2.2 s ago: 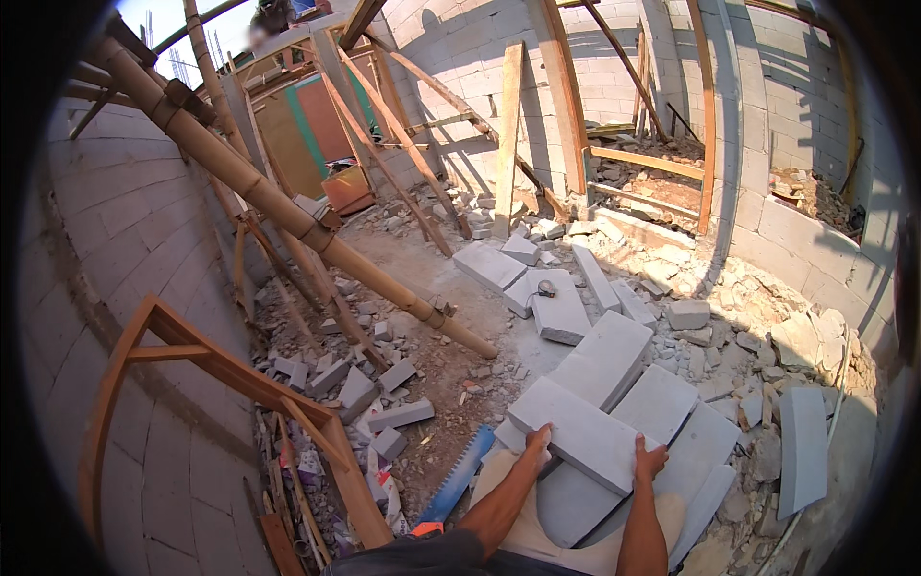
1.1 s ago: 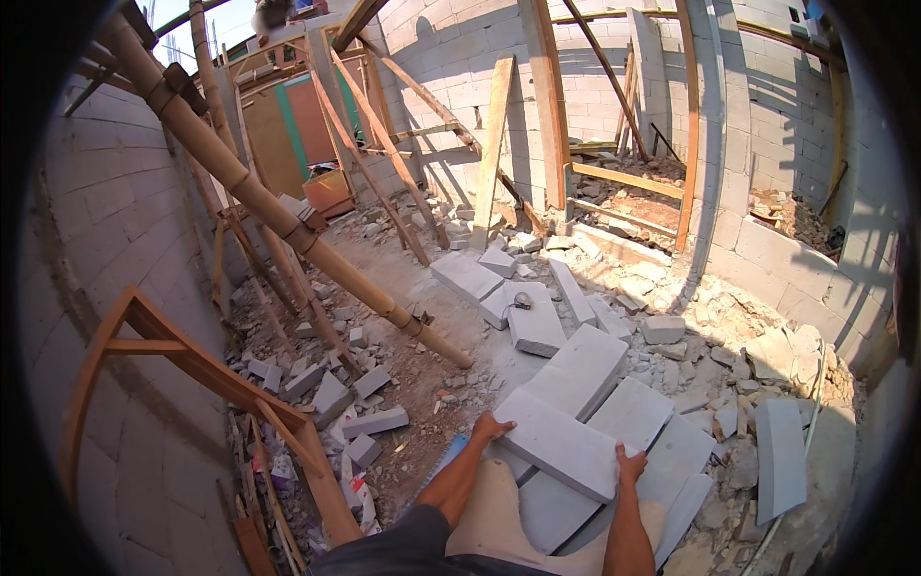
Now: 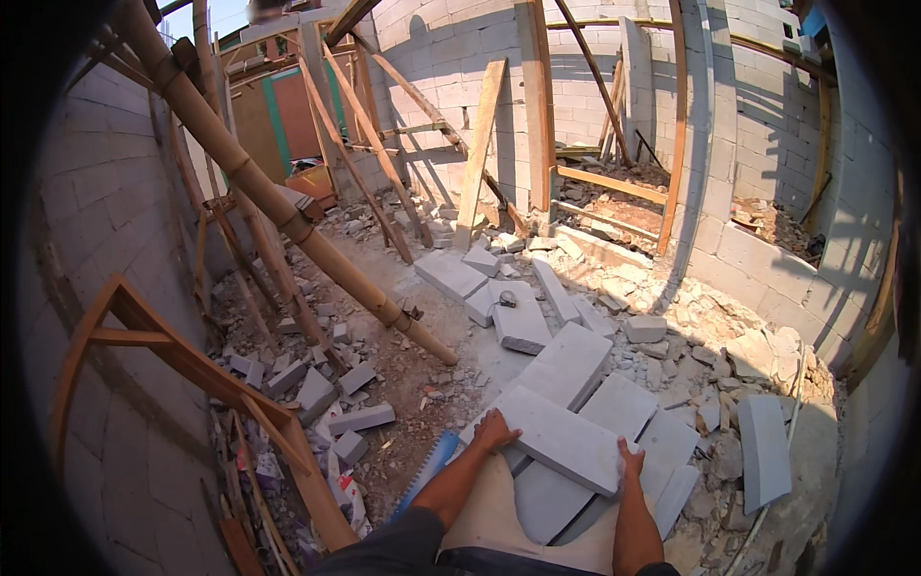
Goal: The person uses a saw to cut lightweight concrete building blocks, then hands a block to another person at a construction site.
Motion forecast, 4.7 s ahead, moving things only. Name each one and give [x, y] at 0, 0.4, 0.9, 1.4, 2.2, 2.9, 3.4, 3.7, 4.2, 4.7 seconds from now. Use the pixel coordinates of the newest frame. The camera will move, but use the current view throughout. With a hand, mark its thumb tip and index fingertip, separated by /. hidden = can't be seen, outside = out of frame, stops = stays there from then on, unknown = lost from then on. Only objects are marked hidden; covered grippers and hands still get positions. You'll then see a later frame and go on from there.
left hand: [522, 434]/[495, 410] [517, 435]/[488, 412] [515, 435]/[487, 409] [514, 434]/[488, 409] [509, 427]/[492, 415] stops
right hand: [619, 437]/[641, 447] [619, 442]/[630, 451] [628, 457]/[624, 461] [628, 458]/[624, 462] [635, 459]/[630, 459] stops

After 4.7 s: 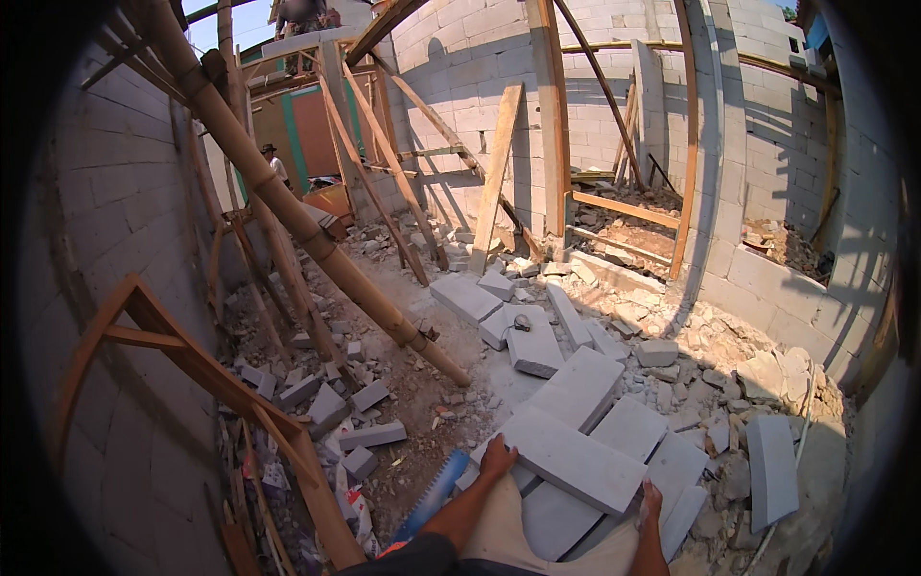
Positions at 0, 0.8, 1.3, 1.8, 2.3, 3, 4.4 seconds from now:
left hand: [518, 447]/[503, 436] [518, 447]/[502, 432] [510, 447]/[496, 433] [505, 442]/[493, 430] [500, 441]/[486, 428] [505, 446]/[492, 434] [514, 448]/[499, 438]

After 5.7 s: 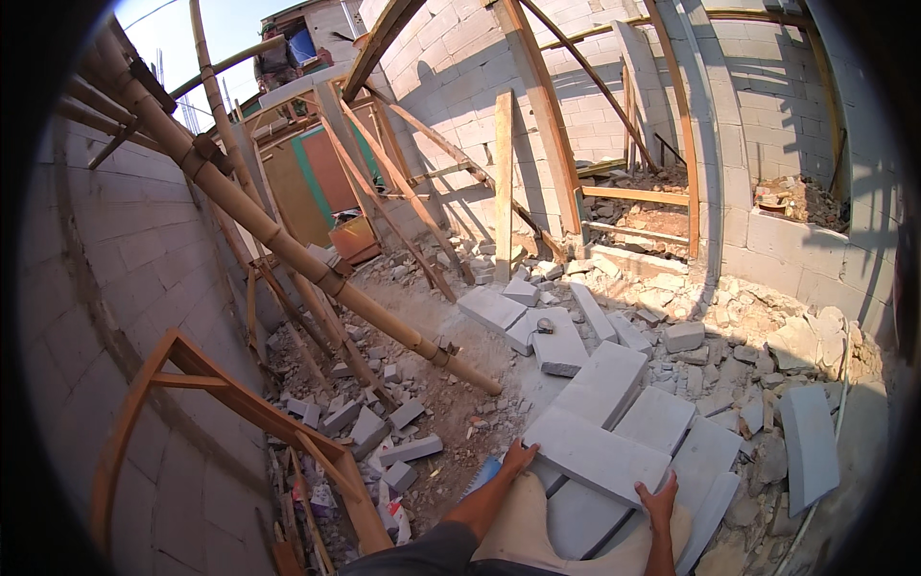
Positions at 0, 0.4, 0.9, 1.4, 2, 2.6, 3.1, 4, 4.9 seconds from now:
light grey rectangular concrete block: [597, 455] [604, 450] [603, 419] [605, 424] [605, 419] [597, 417] [592, 388] hidden [413, 219]
left hand: [542, 444]/[523, 439] [547, 417]/[531, 416] [583, 398]/[565, 391] [586, 403]/[567, 386] [583, 409]/[566, 389] [492, 403]/[484, 405] [424, 392]/[424, 410] [398, 240]/[403, 248] [375, 226]/[381, 243]
right hand: [641, 487]/[672, 469] [640, 472]/[668, 457] [623, 454]/[644, 407] [626, 453]/[636, 407] [636, 454]/[637, 413] [625, 439]/[637, 414] [607, 402]/[634, 384] [453, 214]/[458, 209] [416, 222]/[418, 216]

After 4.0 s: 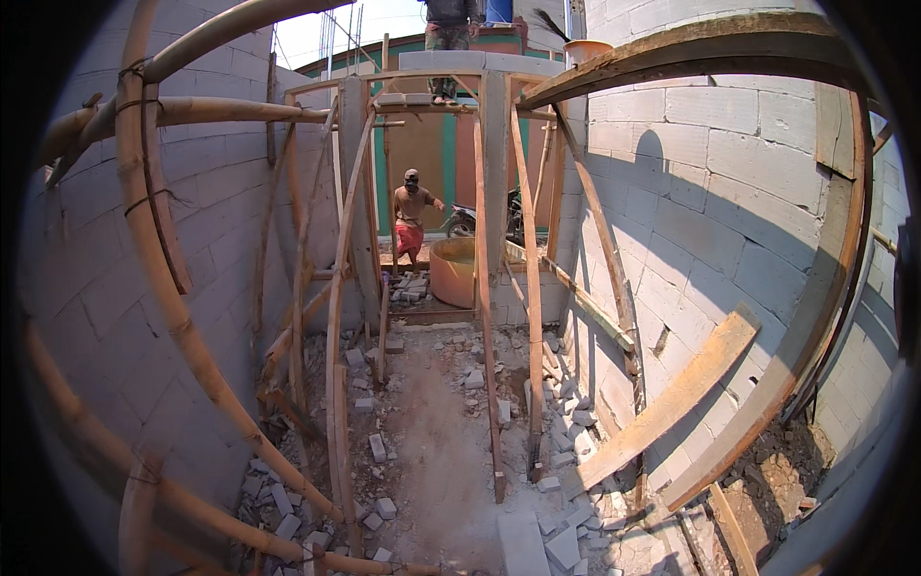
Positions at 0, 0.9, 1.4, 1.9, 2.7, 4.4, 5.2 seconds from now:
light grey rectangular concrete block: hidden [513, 457] [459, 398] [447, 361] [419, 269] [391, 147] [398, 97]
left hand: [455, 544]/[456, 545] [452, 438]/[449, 456] [448, 383]/[445, 398] [436, 365]/[438, 360] [409, 277]/[408, 284] [372, 196]/[359, 182] [352, 248]/[334, 239]
right hand: [544, 562]/[561, 538] [506, 482]/[517, 464] [441, 396]/[447, 387] [474, 404]/[499, 389] [447, 318]/[444, 299] [395, 165]/[404, 162] [402, 106]/[403, 101]

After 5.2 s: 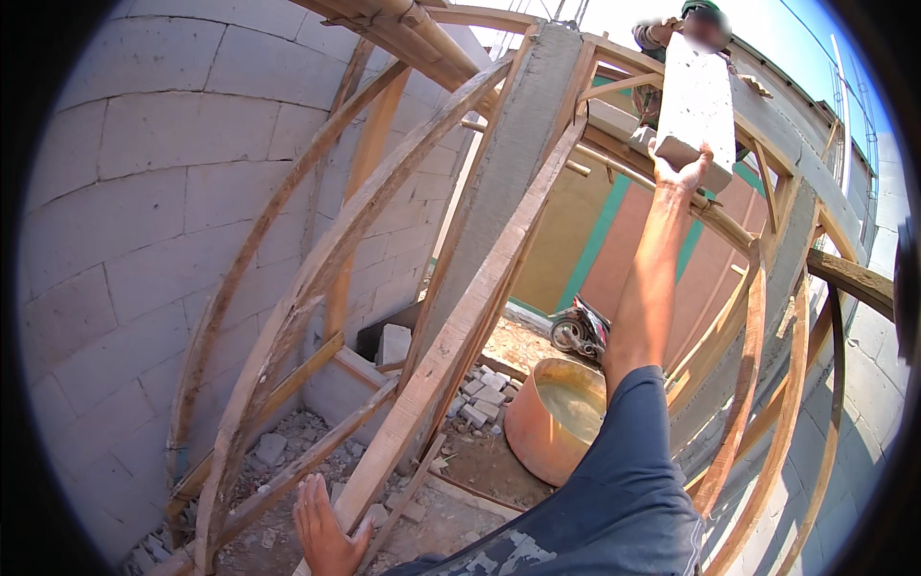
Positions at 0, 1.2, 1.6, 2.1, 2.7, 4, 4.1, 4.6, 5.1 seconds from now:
light grey rectangular concrete block: [696, 109] [724, 70] stops
left hand: [372, 522]/[321, 478] [375, 527]/[338, 492] [378, 521]/[351, 500] [372, 518]/[347, 500] [369, 515]/[344, 499] [367, 514]/[342, 499] [363, 513]/[339, 499] [369, 513]/[344, 498] [370, 513]/[346, 497]
right hand: [708, 140]/[700, 131] [535, 343]/[537, 341] outside outside outside outside outside outside outside

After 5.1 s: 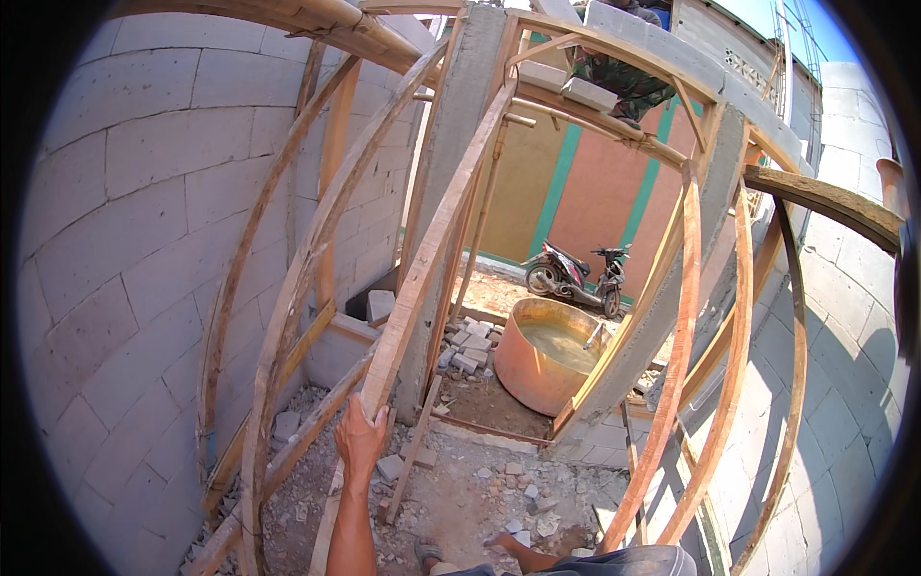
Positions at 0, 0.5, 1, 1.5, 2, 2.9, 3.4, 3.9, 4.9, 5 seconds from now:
right hand: [480, 546]/[488, 548] [484, 545]/[493, 546] [461, 552]/[472, 554] [476, 548]/[487, 549] [465, 549]/[474, 553] [469, 547]/[477, 550] stops

